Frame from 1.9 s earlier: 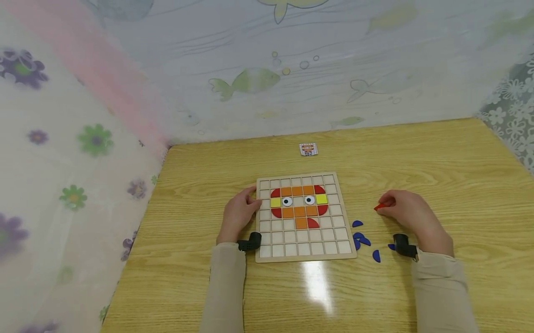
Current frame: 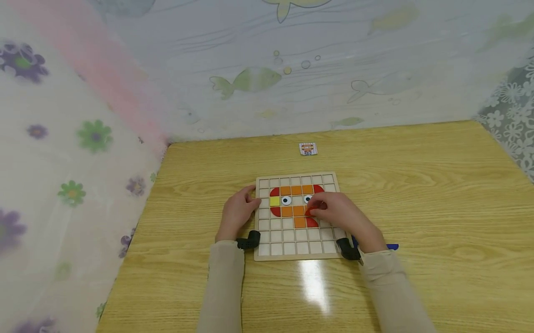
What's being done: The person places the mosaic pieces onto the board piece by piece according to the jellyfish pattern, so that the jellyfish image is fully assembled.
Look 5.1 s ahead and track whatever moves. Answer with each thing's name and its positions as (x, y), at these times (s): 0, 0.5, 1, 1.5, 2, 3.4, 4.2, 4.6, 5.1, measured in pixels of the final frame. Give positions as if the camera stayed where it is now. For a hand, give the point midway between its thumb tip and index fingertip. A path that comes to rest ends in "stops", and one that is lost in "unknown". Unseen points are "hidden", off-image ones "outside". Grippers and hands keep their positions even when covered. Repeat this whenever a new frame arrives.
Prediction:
red quarter-circle mosaic piece: (309, 213) (295, 216) (288, 219) stops
right hand: (306, 211) (293, 214) (286, 217) (285, 221) (285, 221) (334, 193) (374, 221) (384, 239) (374, 252)

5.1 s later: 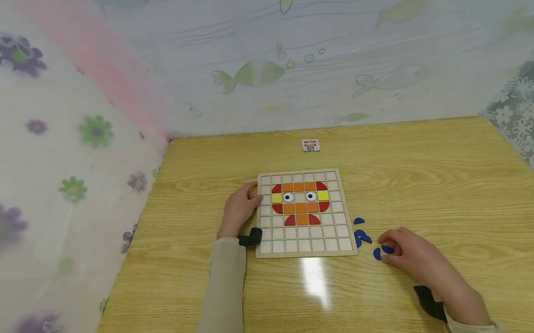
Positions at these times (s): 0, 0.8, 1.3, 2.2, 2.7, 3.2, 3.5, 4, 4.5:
blue semicircle mosaic piece: (387, 249) (371, 232) (335, 219) (294, 230) stops
right hand: (377, 251) (366, 232) (330, 221) (288, 226) (286, 230) (286, 229) (285, 234) (283, 232) (306, 224)

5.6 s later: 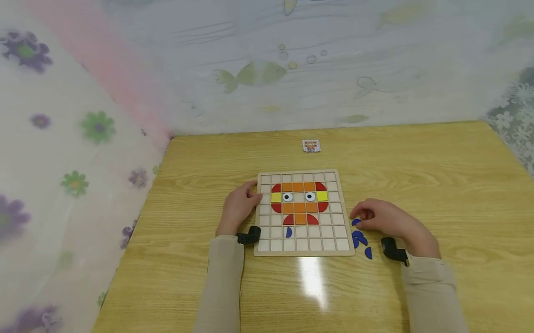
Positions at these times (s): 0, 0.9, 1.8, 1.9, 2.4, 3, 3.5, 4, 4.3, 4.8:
blue semicircle mosaic piece: (355, 222) (350, 211) (308, 231) (301, 234) (291, 245) stops
right hand: (351, 221) (346, 211) (302, 225) (295, 230) (287, 239) (284, 242) (285, 245) (291, 233) (306, 224) (336, 217)

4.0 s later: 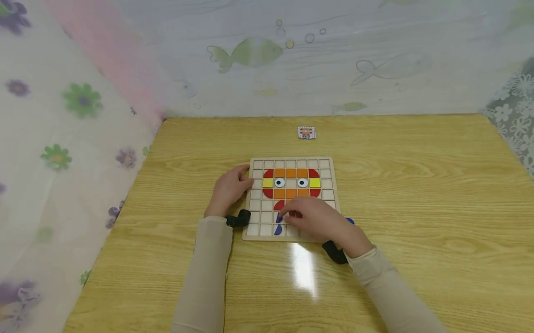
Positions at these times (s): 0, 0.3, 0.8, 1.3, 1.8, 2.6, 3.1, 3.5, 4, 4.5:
blue semicircle mosaic piece: (353, 228) (353, 228) (353, 228) (354, 229) (348, 214) (341, 202) (322, 201) (301, 211) (292, 215) (293, 216)
right hand: (281, 219) (297, 210) (328, 204) (344, 218) (345, 215) (337, 202) (318, 203) (298, 209) (288, 215) (288, 216)

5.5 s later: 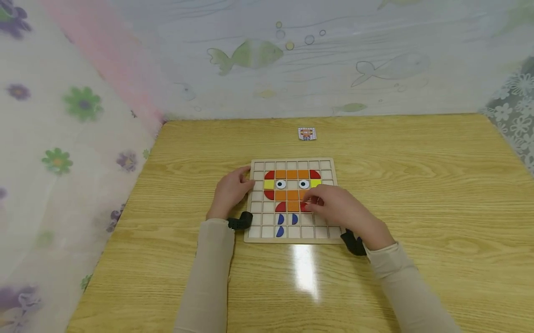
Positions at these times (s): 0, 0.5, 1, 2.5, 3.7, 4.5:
blue semicircle mosaic piece: (352, 219) (352, 219) (352, 219) (341, 202) (299, 229) (296, 232)
right hand: (303, 206) (324, 200) (345, 208) (338, 201) (293, 224) (290, 228)

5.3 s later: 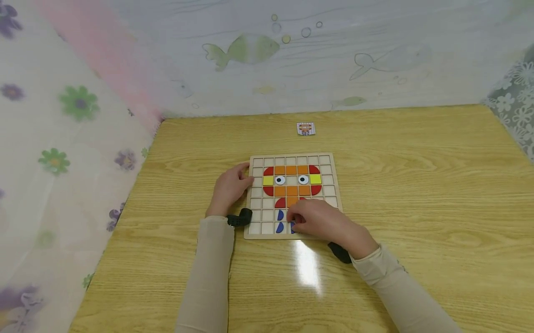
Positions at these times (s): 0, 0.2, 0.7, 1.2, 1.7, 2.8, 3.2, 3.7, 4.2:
blue semicircle mosaic piece: (361, 236) (361, 236) (361, 236) (361, 236) (361, 236) (357, 227) (353, 221) (341, 213) (322, 205)
right hand: (288, 226) (288, 227) (288, 228) (294, 219) (324, 205) (352, 231) (350, 223) (340, 216) (317, 209)

